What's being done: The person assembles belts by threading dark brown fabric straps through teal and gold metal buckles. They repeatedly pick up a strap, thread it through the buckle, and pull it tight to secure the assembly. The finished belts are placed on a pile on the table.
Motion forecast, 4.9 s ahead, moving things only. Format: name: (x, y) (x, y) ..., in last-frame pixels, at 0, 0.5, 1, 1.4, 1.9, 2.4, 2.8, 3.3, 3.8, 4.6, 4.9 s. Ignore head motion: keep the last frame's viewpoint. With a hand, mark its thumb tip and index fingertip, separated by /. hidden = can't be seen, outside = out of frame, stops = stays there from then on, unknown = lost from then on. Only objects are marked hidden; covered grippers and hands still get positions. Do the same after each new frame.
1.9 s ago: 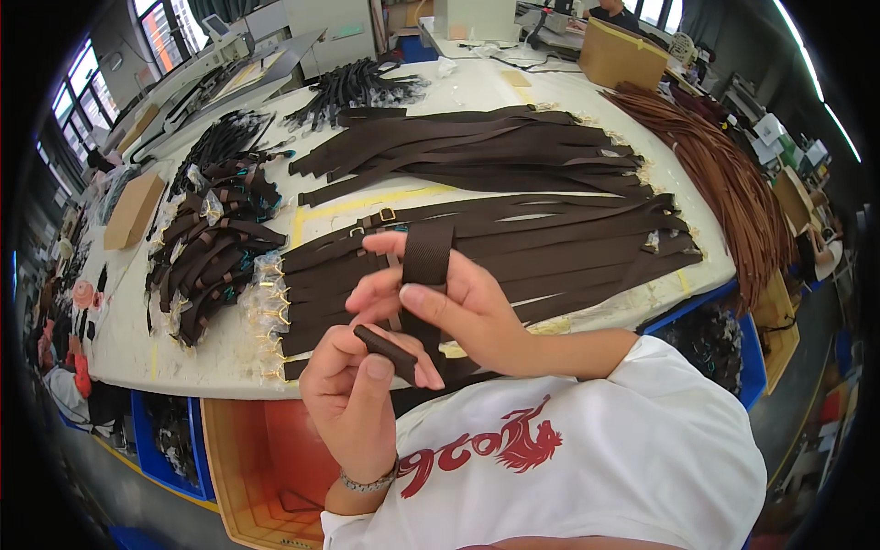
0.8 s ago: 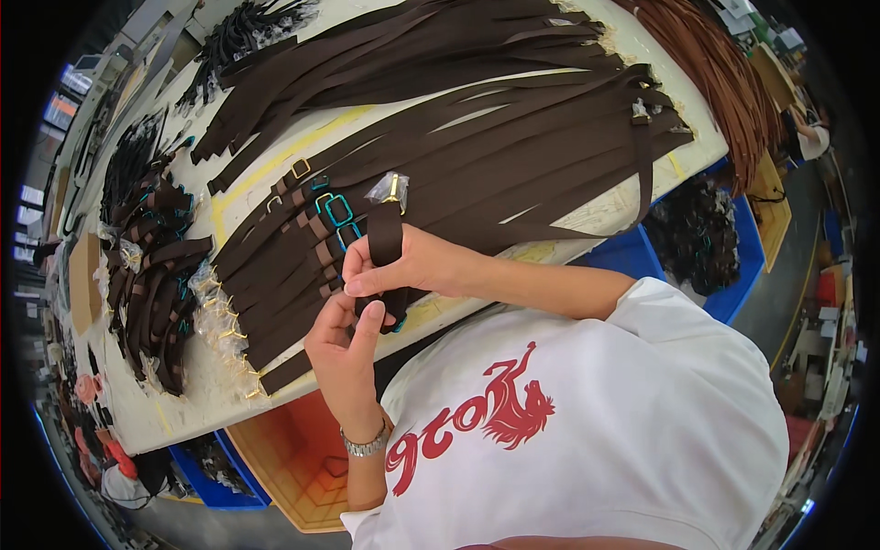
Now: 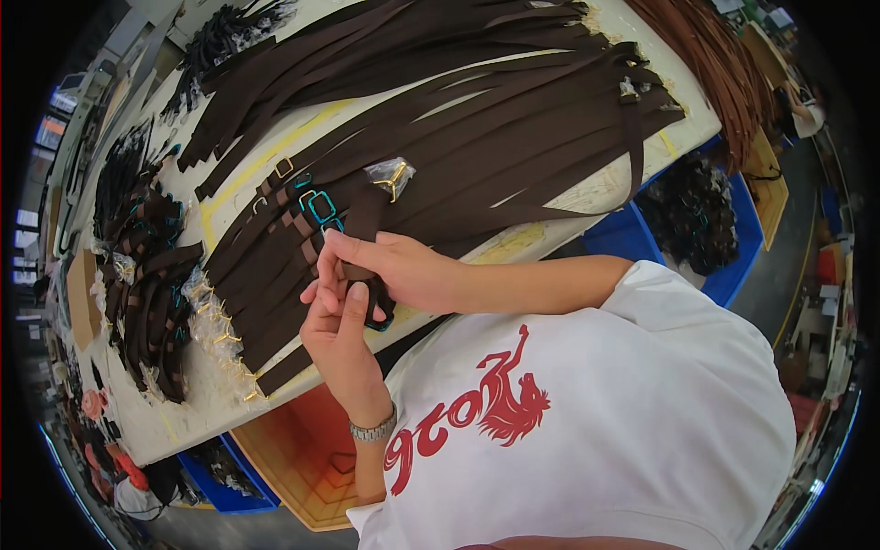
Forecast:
dark brown belt with teal buckle: (378, 302) (385, 306) (380, 304) (400, 314) (385, 315) (409, 335) (415, 377) (421, 345) (430, 396) (427, 400) (455, 403)
left hand: (360, 284)/(356, 264) (354, 285)/(350, 285) (341, 294)/(333, 286) (341, 321)/(334, 313) (286, 359)/(291, 358) (280, 388)/(288, 389) (293, 371)/(281, 406) (417, 420)/(392, 391) (398, 432)/(394, 404) (450, 431)/(421, 377) (438, 444)/(412, 405)
right hand: (332, 231)/(322, 278) (348, 241)/(336, 282) (354, 268)/(349, 287) (370, 337)/(393, 328) (388, 343)/(364, 303) (407, 375)/(387, 329) (467, 397)/(441, 368) (444, 394)/(458, 375) (469, 419)/(419, 398) (432, 422)/(482, 423) (488, 402)/(532, 389)

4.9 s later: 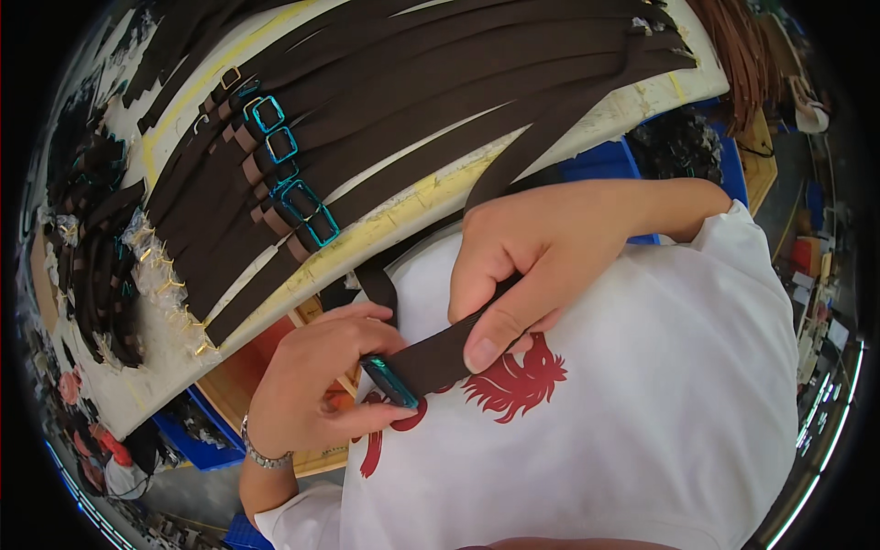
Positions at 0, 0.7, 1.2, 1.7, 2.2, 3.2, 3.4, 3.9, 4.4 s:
dark brown belt with teal buckle: (433, 360) (428, 341) (418, 105) (431, 58) (446, 31) (446, 31) (446, 31) (446, 31) hidden
long dark brown fabric strap: hidden hidden hidden hidden outside outside outside (441, 22) (377, 26)
left hand: (412, 407)/(377, 358) (400, 401)/(384, 363) (132, 295)/(135, 320) (180, 239)/(177, 262) (221, 203)/(218, 201) (104, 117)/(119, 73) (53, 239)/(61, 199) (197, 144)/(244, 123) (241, 154)/(253, 148)
right hand: (478, 362)/(531, 343) (427, 394)/(463, 378) outside/(669, 19) outside/(661, 1) outside outside outside outside (226, 89)/(251, 113)

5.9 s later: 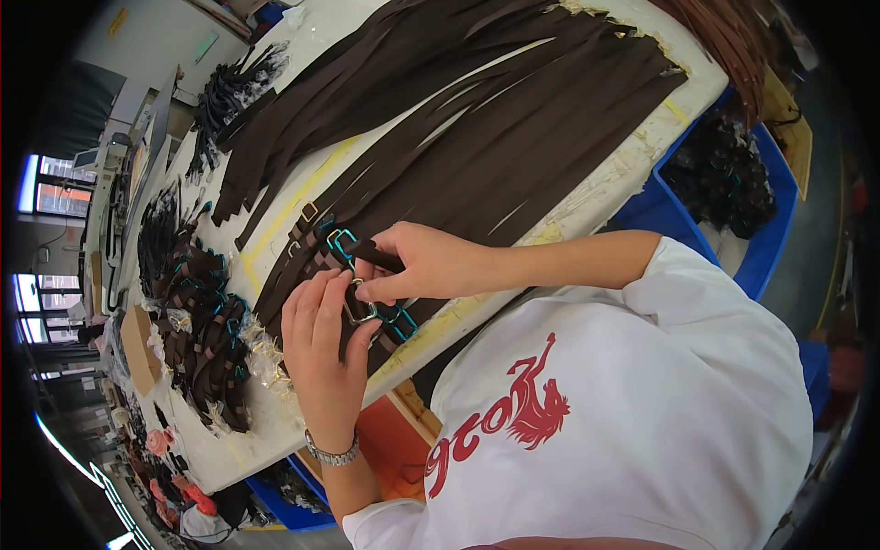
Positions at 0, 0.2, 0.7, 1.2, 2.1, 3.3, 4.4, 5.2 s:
long dark brown fabric strap: (481, 206) (484, 217) (489, 232) (503, 256) (511, 275) (468, 263) (482, 234) (517, 270)
short brown strap with gold buckle: (359, 305) (370, 311) (366, 331) (399, 350) (422, 373) (391, 363) (422, 321) (495, 291)
left hand: (363, 323)/(340, 273) (379, 330)/(352, 285) (399, 340)/(356, 304) (429, 370)/(398, 326) (453, 397)/(430, 355) (390, 382)/(376, 349) (375, 370)/(377, 371) (437, 392)/(443, 404)
right hand: (360, 298)/(374, 293) (370, 311)/(383, 298) (409, 292)/(422, 327) (422, 350)/(450, 373) (451, 370)/(474, 388) (405, 372)/(375, 351) (445, 339)/(417, 319) (462, 384)/(460, 380)

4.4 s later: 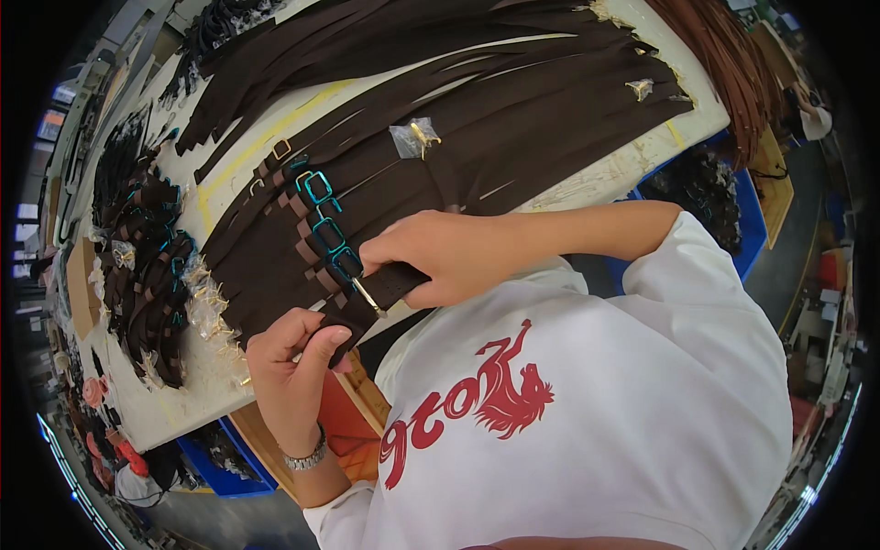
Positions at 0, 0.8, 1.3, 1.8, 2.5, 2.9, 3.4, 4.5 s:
long dark brown fabric strap: (474, 199) (500, 245) (500, 252) (495, 251) (499, 258) (504, 254) (500, 255) (497, 255)
short brown strap with gold buckle: (392, 282) (473, 262) (479, 270) (474, 264) (474, 271) (479, 268) (476, 269) (472, 274)
left hand: (333, 329)/(334, 331) (395, 362)/(399, 377) (416, 384)/(409, 395) (381, 349)/(400, 356) (406, 382)/(398, 373) (417, 374)/(409, 367) (405, 366)/(416, 355) (366, 343)/(370, 330)
right hand: (413, 306)/(385, 279) (425, 357)/(421, 353) (435, 368)/(436, 359) (420, 365)/(391, 325) (436, 384)/(395, 351) (448, 385)/(410, 349) (448, 385)/(409, 346) (435, 400)/(412, 369)

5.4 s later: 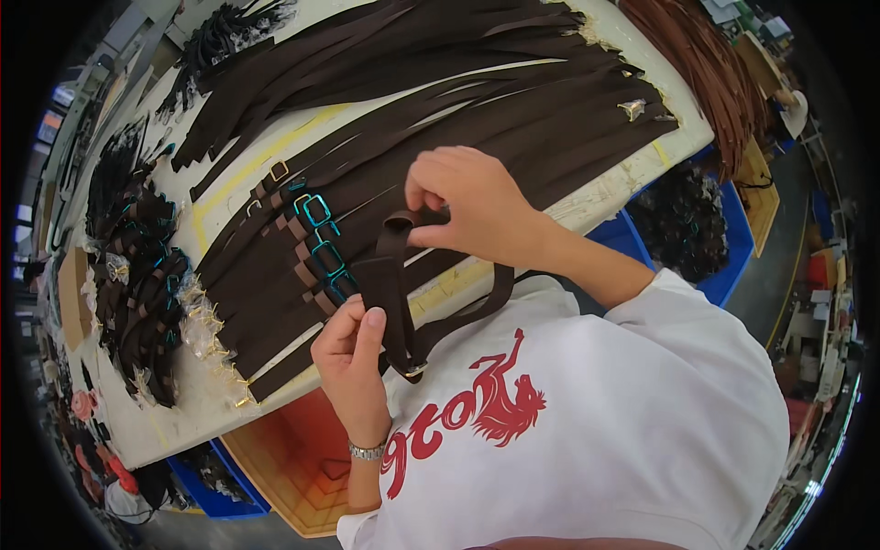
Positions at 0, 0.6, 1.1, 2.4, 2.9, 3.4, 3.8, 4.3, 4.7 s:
long dark brown fabric strap: (500, 289) (477, 308) (485, 310) (495, 266) (514, 258) (502, 247) (498, 262) (497, 255) (491, 276)
short brown strap with gold buckle: (395, 241) (420, 243) (411, 245) (390, 247) (371, 307) (326, 342) (345, 374) (376, 410) (431, 402)
left hand: (378, 309)/(382, 305) (365, 309)/(382, 308) (403, 303)/(414, 295) (381, 288)/(375, 290) (337, 323)/(330, 295) (262, 355)/(294, 384) (252, 378)/(287, 348) (306, 403)/(321, 411) (374, 432)/(373, 406)
right hand: (410, 221)/(399, 203) (385, 223)/(357, 242) (382, 282)/(392, 285) (373, 253)/(367, 295) (355, 299)/(375, 343) (389, 327)/(379, 289) (405, 388)/(399, 368) (446, 387)/(460, 381) (488, 413)/(510, 389)

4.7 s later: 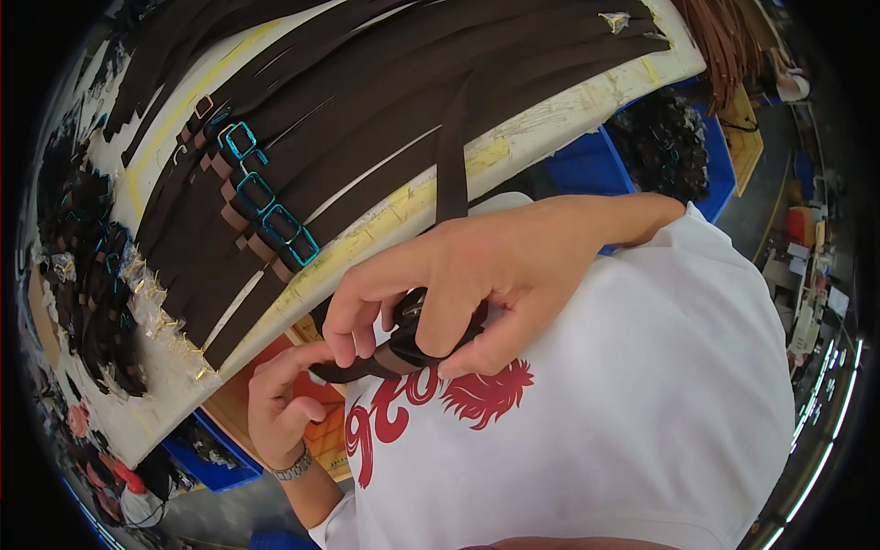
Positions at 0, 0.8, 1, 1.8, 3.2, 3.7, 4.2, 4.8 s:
long dark brown fabric strap: (451, 192) (495, 187) (504, 187) (465, 253) (449, 242) (409, 44) (401, 44) (401, 44)
short brown strap with gold buckle: (389, 357) (354, 385) (360, 357) (351, 349) (276, 340) (174, 186) (206, 182) (206, 182)
long dark brown fabric strap: hidden hidden hidden hidden hidden hidden outside (217, 2)
left hand: (331, 397)/(328, 362) (347, 410)/(322, 323) (415, 385)/(364, 313) (366, 378)/(338, 351) (224, 365)/(230, 366) (127, 260)/(130, 284) (176, 221)/(170, 218) (252, 207)/(254, 200)
right hand: (458, 376)/(483, 340) (357, 383)/(427, 382) (371, 366)/(428, 372) (492, 273)/(516, 244) (499, 261)/(527, 260) outside outside (206, 20)/(211, 12)

